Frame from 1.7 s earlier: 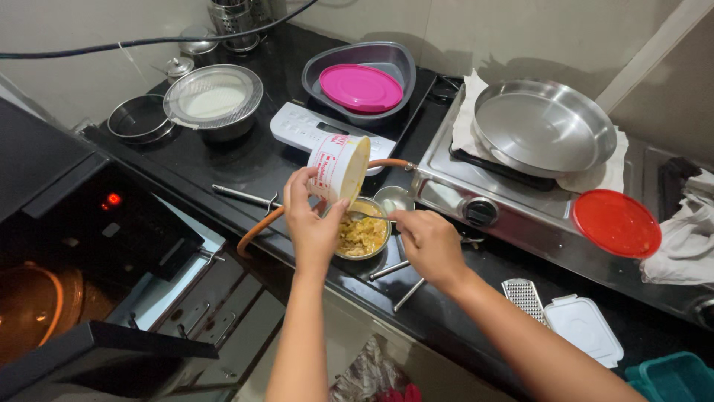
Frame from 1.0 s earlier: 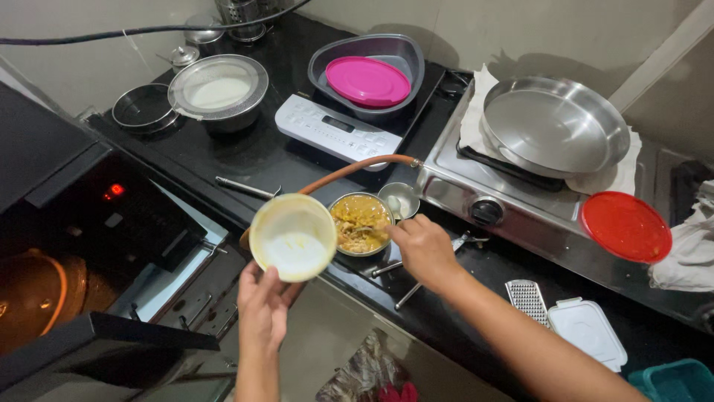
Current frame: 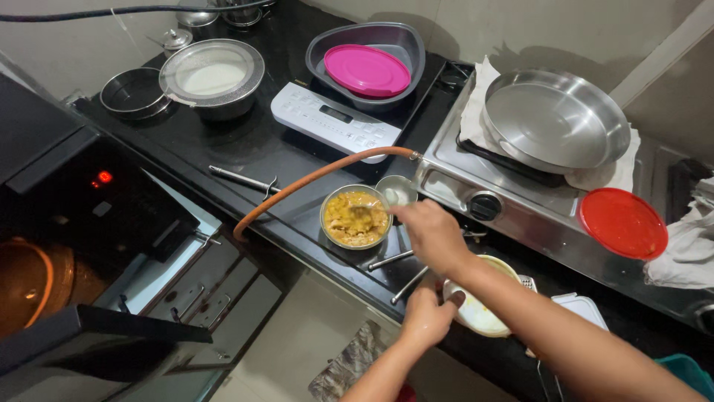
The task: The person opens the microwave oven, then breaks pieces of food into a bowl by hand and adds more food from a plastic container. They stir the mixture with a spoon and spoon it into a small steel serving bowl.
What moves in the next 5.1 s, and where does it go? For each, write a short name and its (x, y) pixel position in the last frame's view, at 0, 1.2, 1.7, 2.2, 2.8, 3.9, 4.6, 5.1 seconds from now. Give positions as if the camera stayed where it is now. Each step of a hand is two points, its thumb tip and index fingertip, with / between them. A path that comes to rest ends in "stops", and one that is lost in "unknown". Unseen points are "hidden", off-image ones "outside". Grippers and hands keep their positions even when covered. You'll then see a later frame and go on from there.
small steel serving bowl: (396, 193) (396, 193) (396, 193) (406, 205) (434, 194) (323, 243) (322, 247) (330, 230)
plain steel spoon: (375, 210) (361, 225) (374, 233) (374, 233) (374, 233) (386, 215) (403, 211) (401, 200)
steel spoon with patterned handle: (394, 200) (394, 200) (394, 200) (394, 200) (394, 200) (343, 261) (343, 269) (348, 252)
left hand: (460, 297)/(445, 284) (329, 263)/(326, 258) (337, 246)/(318, 221) (347, 251)/(338, 217) (429, 235)/(402, 165) (349, 252)/(293, 215) (350, 266)/(299, 222) (354, 250)/(305, 205)
right hand: (411, 224)/(393, 211) (401, 241)/(381, 224) (430, 203)/(434, 207) (422, 213)/(431, 216) (461, 199)/(467, 203) (412, 211)/(407, 202) (432, 198)/(419, 203) (441, 188)/(427, 192)

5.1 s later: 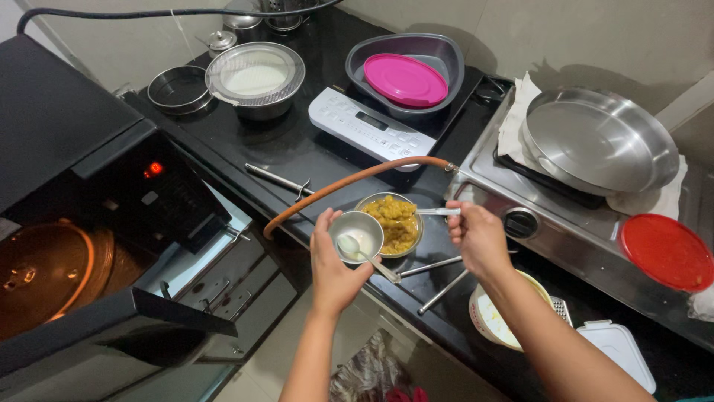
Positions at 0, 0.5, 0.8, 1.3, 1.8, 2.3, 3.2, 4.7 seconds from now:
plain steel spoon: (430, 211) (425, 199) (421, 214) (430, 219) (451, 207) (420, 224) (415, 217) (420, 223)
steel spoon with patterned handle: (370, 260) (386, 253) (374, 257) (382, 258) (391, 255) (373, 260) stops
left hand: (373, 259)/(328, 209) (381, 249)/(335, 199) (376, 247)/(324, 201) (379, 251)/(329, 205) (382, 246)/(334, 197) (369, 256)/(316, 209) (378, 251)/(324, 205) (370, 253)/(319, 208)
right hand: (465, 203)/(450, 205) (463, 211)/(451, 200) (441, 210)/(430, 207) (462, 213)/(446, 212) (452, 219)/(442, 209) (446, 221)/(432, 219) (436, 227)/(428, 219) (444, 223)/(430, 219)

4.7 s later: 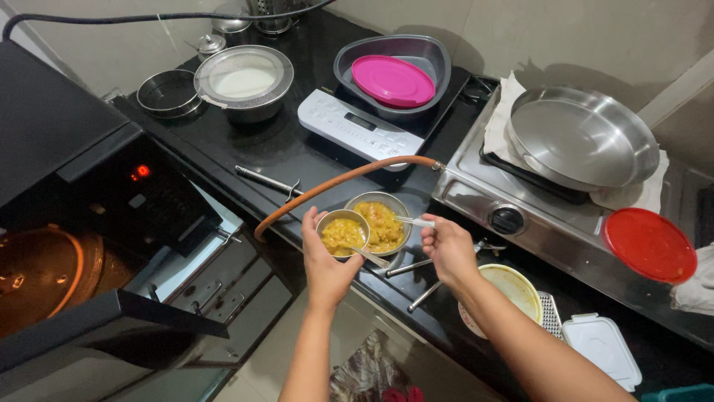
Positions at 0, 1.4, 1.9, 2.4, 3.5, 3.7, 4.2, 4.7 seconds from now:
small steel serving bowl: (343, 233) (374, 219) (382, 219) (389, 222) (388, 274) (355, 297) (216, 358) outside
plain steel spoon: (413, 221) hidden hidden hidden (405, 243) (405, 243) (405, 243) hidden
steel spoon with patterned handle: (367, 255) (399, 225) (399, 225) (399, 225) (428, 249) (403, 276) (263, 306) outside
left hand: (364, 251)/(313, 208) (402, 239)/(339, 189) (409, 242)/(347, 185) (413, 250)/(353, 185) (413, 305)/(345, 229) (388, 328)/(305, 257) (266, 366)/(138, 353) outside
right hand: (438, 221)/(424, 217) (406, 233)/(402, 224) (414, 244)/(411, 233) (416, 237)/(412, 229) (447, 232)/(435, 239) (438, 270)/(425, 269) (277, 284)/(268, 291) outside

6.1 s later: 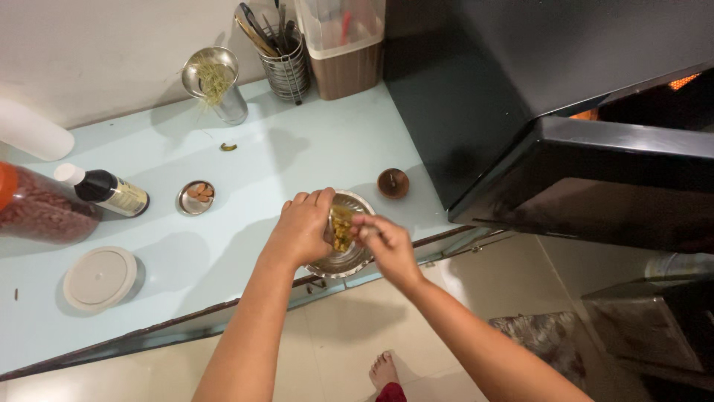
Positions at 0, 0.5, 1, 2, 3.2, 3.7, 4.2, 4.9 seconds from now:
small steel serving bowl: (332, 227) (326, 223) (322, 226) (346, 233) (691, 255) (681, 227) (648, 224) (675, 222)
plain steel spoon: hidden hidden hidden hidden outside outside (704, 250) outside
steel spoon with patterned handle: (355, 227) (360, 206) (360, 203) (369, 249) (665, 285) (659, 256) (632, 258) (657, 252)
left hand: (324, 243)/(330, 196) (308, 242)/(325, 196) (303, 230)/(326, 196) (375, 249)/(310, 216) (706, 293)/(679, 210) (694, 265)/(660, 191) (667, 258)/(629, 190) (691, 256)/(656, 183)
right hand: (365, 230)/(355, 221) (363, 204)/(358, 203) (369, 200)/(365, 201) (386, 268)/(381, 258) outside outside (711, 255)/(692, 248) outside

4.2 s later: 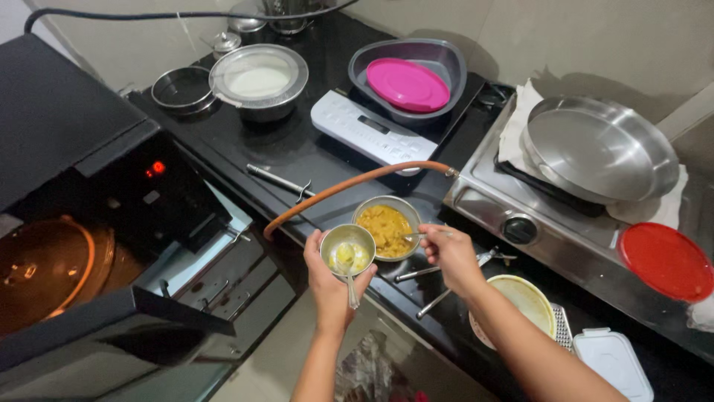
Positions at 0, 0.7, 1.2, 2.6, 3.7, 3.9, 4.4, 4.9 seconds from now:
small steel serving bowl: (347, 250) (361, 239) (363, 232) (377, 232) (336, 239) stops
plain steel spoon: (413, 236) (434, 223) (422, 218) (403, 242) (405, 239) (406, 241) (395, 240) (390, 243)
steel spoon with patterned handle: (350, 284) (363, 269) (367, 262) (376, 268) (340, 272) stops
left hand: (375, 268)/(318, 231) (386, 258)/(332, 217) (389, 254)/(329, 209) (399, 254)/(345, 206) (363, 258)/(303, 220) stops
right hand: (430, 231)/(420, 230) (458, 222)/(445, 218) (450, 229)/(436, 218) (422, 267)/(410, 248) (419, 252)/(414, 245) (427, 247)/(422, 242) (409, 249)/(403, 243) (405, 250)/(401, 242)

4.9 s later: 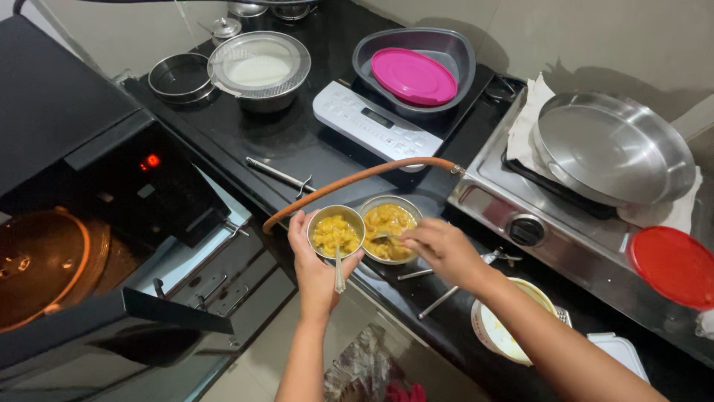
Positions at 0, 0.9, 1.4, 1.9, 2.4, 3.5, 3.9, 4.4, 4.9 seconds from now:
small steel serving bowl: (336, 232) (344, 230) (341, 232) (339, 235) (368, 228) (363, 228) (365, 225) (386, 223) (381, 224)
plain steel spoon: (392, 238) (401, 247) (416, 208) (422, 224) (424, 221) (424, 223) (404, 236) hidden hidden
steel spoon with patterned handle: (338, 266) (347, 264) (345, 266) (342, 268) (369, 264) (365, 263) (369, 258) (410, 213) (397, 231)
left hand: (363, 253)/(303, 213) (371, 252)/(310, 207) (368, 252)/(307, 210) (364, 255)/(306, 213) (391, 253)/(336, 203) (387, 252)/(329, 204) (391, 248)/(328, 203) (408, 249)/(351, 195) (402, 249)/(350, 192)
right hand: (406, 245)/(402, 237) (416, 248)/(413, 243) (439, 219)/(432, 214) (449, 216)/(435, 219) (444, 237)/(433, 227) (444, 242)/(432, 229) (399, 284)/(397, 249) (421, 215)/(413, 209) (417, 234)/(409, 228)

